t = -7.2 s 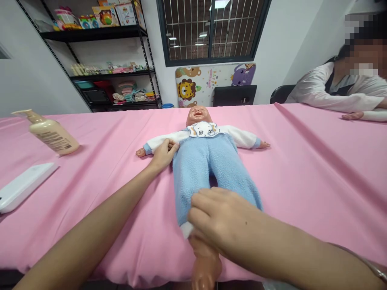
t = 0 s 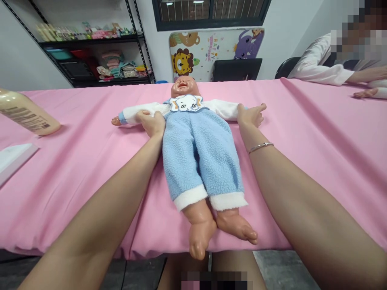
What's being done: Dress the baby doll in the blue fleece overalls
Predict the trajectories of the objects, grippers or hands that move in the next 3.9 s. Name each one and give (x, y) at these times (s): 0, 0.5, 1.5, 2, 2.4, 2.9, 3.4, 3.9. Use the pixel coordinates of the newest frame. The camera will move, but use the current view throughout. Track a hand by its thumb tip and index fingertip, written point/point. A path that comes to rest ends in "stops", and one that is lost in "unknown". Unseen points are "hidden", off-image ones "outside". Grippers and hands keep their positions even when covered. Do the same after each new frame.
left hand: (154, 117)/(146, 113) (160, 122)/(152, 117) (187, 122)/(188, 122) (184, 130)/(182, 128) (173, 123)/(173, 123) (176, 129)/(168, 124) (165, 125)/(164, 125) (162, 120)/(157, 117)
right hand: (240, 108)/(261, 106) (239, 113)/(260, 102) (211, 121)/(204, 127) (215, 120)/(211, 126) (226, 115)/(218, 125) (216, 129)/(218, 130) (231, 126)/(232, 124) (228, 124)/(229, 122)

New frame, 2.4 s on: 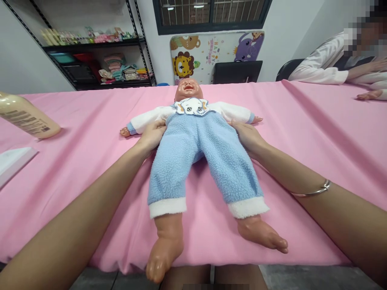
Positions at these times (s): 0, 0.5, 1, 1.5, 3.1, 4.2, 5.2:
left hand: (174, 126)/(174, 126) (177, 132)/(169, 127) (166, 128)/(165, 128) (163, 123)/(158, 120) (169, 119)/(168, 120) unknown
right hand: (228, 118)/(221, 127) (218, 132)/(220, 133) (234, 129)/(234, 127) (230, 126)/(232, 124) (229, 121)/(231, 124) (228, 128)/(237, 127) (230, 127)/(236, 126)

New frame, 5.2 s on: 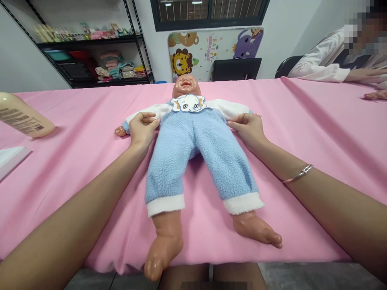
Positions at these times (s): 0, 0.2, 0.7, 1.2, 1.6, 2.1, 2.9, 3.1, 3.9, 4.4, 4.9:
right hand: (228, 125)/(234, 124) (226, 126)/(232, 124) (229, 128)/(235, 126) (232, 129)/(237, 127) (232, 128)/(237, 126) (225, 126)/(233, 124) (233, 128)/(239, 126) (233, 126)/(241, 125) (232, 130)/(240, 126) (233, 126)/(242, 126) (226, 126)/(237, 125)

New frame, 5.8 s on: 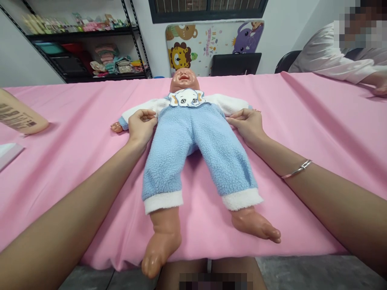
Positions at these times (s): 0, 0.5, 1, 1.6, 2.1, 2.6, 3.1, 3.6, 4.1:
right hand: (225, 120)/(233, 119) (225, 123)/(237, 122) (227, 123)/(239, 123) (223, 123)/(232, 121) (228, 126)/(238, 124) (225, 121)/(232, 120) (227, 125)/(237, 123) (230, 128)/(239, 125) (226, 120)/(233, 120)

